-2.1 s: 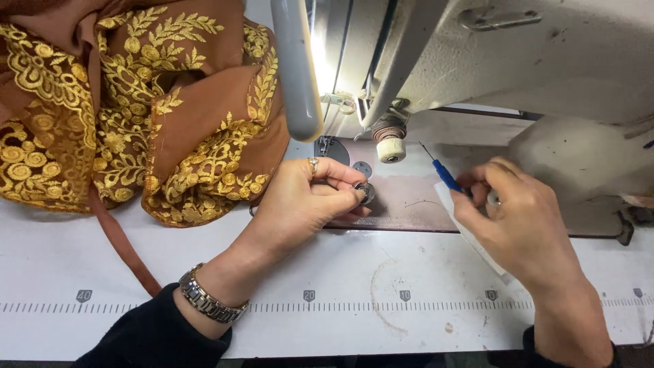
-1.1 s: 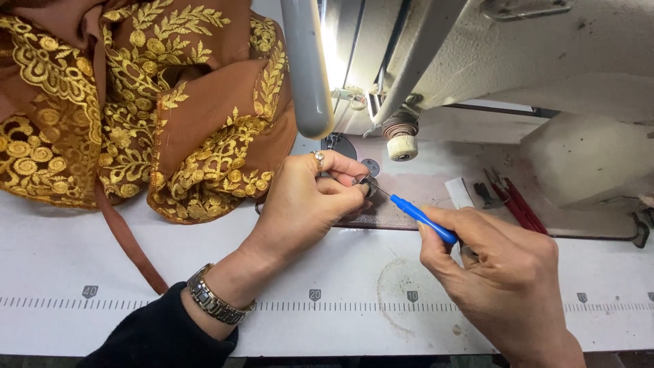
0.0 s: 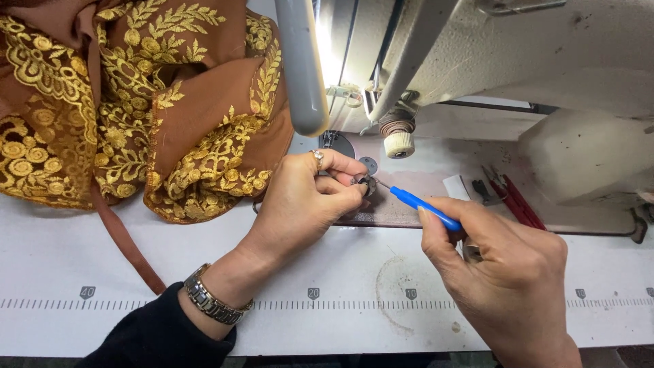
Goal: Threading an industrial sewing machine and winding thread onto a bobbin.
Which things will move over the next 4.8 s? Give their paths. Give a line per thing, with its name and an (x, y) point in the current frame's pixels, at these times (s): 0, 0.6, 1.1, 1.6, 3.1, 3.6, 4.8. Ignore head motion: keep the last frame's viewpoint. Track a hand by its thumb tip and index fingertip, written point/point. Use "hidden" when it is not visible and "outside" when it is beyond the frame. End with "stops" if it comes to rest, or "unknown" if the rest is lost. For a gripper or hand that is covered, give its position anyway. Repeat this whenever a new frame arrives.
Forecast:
blue seam ripper: (416, 203) (412, 209) (409, 202) (414, 206) (453, 188) (435, 196) (421, 202)
metal bobbin with thread: (471, 251) (466, 254) (464, 252) (466, 252) hidden hidden (484, 214)
left hand: (366, 189)/(364, 173) (363, 192)/(364, 174) (365, 193)/(365, 175) (369, 193)/(371, 176) (370, 189)/(386, 174) stops
right hand: (431, 211)/(429, 206) (428, 215)/(425, 213) (426, 210)/(423, 207) (426, 213)/(425, 208) (479, 187)/(471, 189) (456, 184)/(453, 206) (445, 197)/(438, 204)

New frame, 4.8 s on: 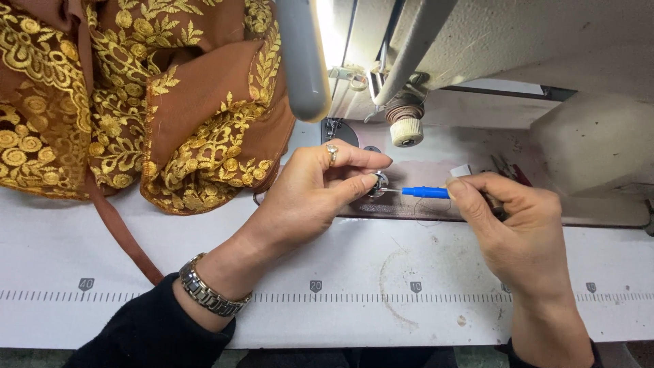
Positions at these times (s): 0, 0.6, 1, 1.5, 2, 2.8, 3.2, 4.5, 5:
blue seam ripper: (430, 192) (433, 199) (442, 195) (438, 198) (442, 194) (418, 203) stops
right hand: (454, 187)/(445, 195) (465, 195)/(457, 195) (479, 188)/(465, 199) (475, 188)/(463, 201) (476, 186)/(466, 196) (427, 163)/(435, 158) (393, 187)/(395, 190) (399, 188)/(402, 194) (419, 170)/(406, 166)

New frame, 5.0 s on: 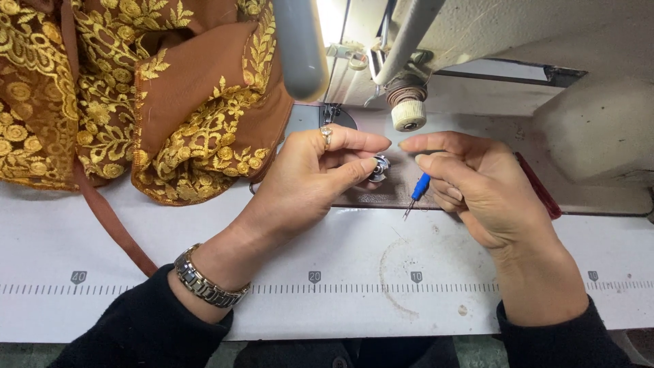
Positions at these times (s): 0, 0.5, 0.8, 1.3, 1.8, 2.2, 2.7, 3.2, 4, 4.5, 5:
blue seam ripper: (421, 185) (421, 185) (424, 180) (467, 151) (443, 142) (440, 145) (437, 149) (431, 152) (436, 149) (439, 150) (429, 151)
metal bobbin case: (378, 168) (377, 170) (375, 168) (368, 159) (370, 156) (371, 156) stops
left hand: (373, 163)/(385, 145) (370, 164)/(385, 144) (371, 169)/(385, 144) (369, 162)/(377, 138) stops
right hand: (417, 159)/(404, 154) (449, 150)/(456, 161) (415, 160)/(444, 184) (495, 138)/(486, 143) (477, 133)/(468, 137) (473, 138)/(469, 140) (469, 140)/(463, 140) (461, 140)/(455, 138) (468, 139)/(463, 136) (474, 139)/(466, 137) (460, 141)/(454, 137)

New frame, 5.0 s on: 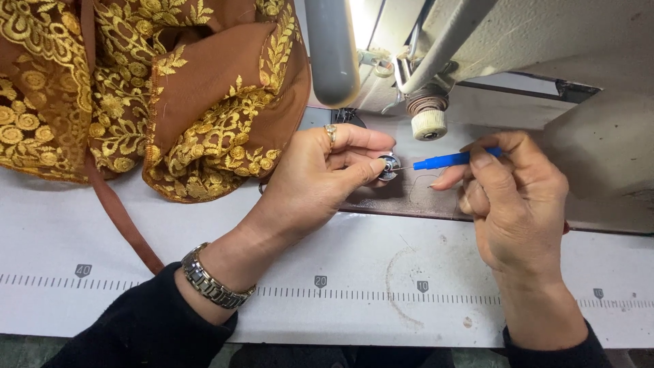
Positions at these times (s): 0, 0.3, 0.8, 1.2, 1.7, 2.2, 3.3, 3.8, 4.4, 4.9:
blue seam ripper: (447, 160) (451, 161) (452, 160) (451, 165) (463, 160) (468, 165) (435, 166) (475, 194) stops
metal bobbin case: (387, 168) (386, 167) (385, 167) (385, 169) (383, 166) (387, 157) (351, 170) (379, 185) (397, 202) hidden
metal bobbin with thread: hidden hidden hidden hidden hidden (528, 201) hidden (536, 210) (502, 241) (455, 196)
left hand: (385, 163)/(391, 144) (384, 162)/(390, 143) (383, 164)/(388, 143) (385, 165)/(390, 144) (381, 162)/(385, 143) (383, 163)/(394, 134) (351, 172)/(354, 165) (369, 173)/(373, 159) (496, 252)/(492, 230) (457, 202)/(452, 190)
right hand: (478, 153)/(472, 148) (486, 152)/(477, 147) (485, 151)/(479, 151) (484, 153)/(476, 153) (498, 152)/(493, 154) (497, 162)/(501, 171) (454, 150)/(449, 167) (624, 150)/(494, 149) (609, 212)/(448, 189) (497, 217)/(459, 196)

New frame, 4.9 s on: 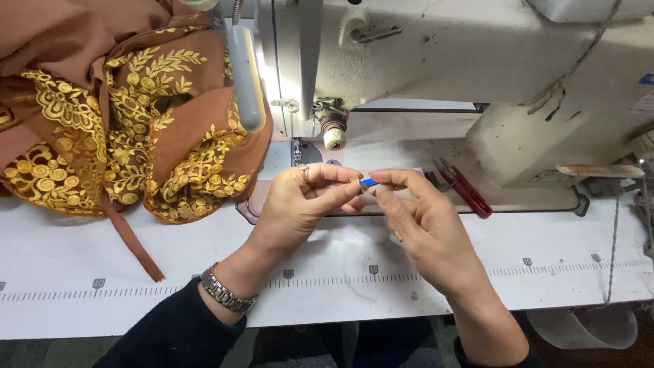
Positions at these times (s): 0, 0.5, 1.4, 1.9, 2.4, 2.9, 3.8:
metal bobbin with thread: (361, 186) (355, 193) (368, 202) (363, 189) (363, 196) (365, 196) (369, 201)
left hand: (358, 188)/(361, 183) (355, 192)/(359, 178) (363, 205)/(372, 182) (356, 193)/(364, 180) (362, 203)/(366, 184) stops
right hand: (382, 193)/(365, 186) (359, 224)/(359, 226) (377, 186)/(380, 191) (373, 195)/(369, 196) (368, 210)/(367, 216) (364, 226)/(368, 235) (381, 184)/(382, 193)

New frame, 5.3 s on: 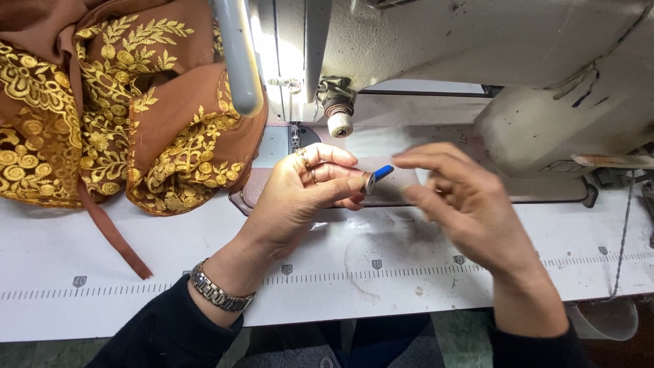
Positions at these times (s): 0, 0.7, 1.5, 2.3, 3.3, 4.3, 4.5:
metal bobbin case: hidden (311, 180) (334, 155) (355, 156) (337, 156) (351, 182) (357, 184)
metal bobbin with thread: (368, 182) (402, 167) (343, 184) (354, 164) hidden hidden hidden
left hand: (362, 184)/(350, 167) (307, 157)/(305, 154) (332, 163)/(339, 151) (347, 172)/(357, 150) (335, 158)/(344, 142) (356, 185)/(362, 167) (361, 197)/(359, 178)
right hand: (411, 191)/(395, 167) (399, 171)/(401, 172) (343, 192)/(350, 191) (352, 174)/(371, 172) (354, 179)/(355, 185) (372, 167)/(380, 180) (370, 167)/(382, 181)

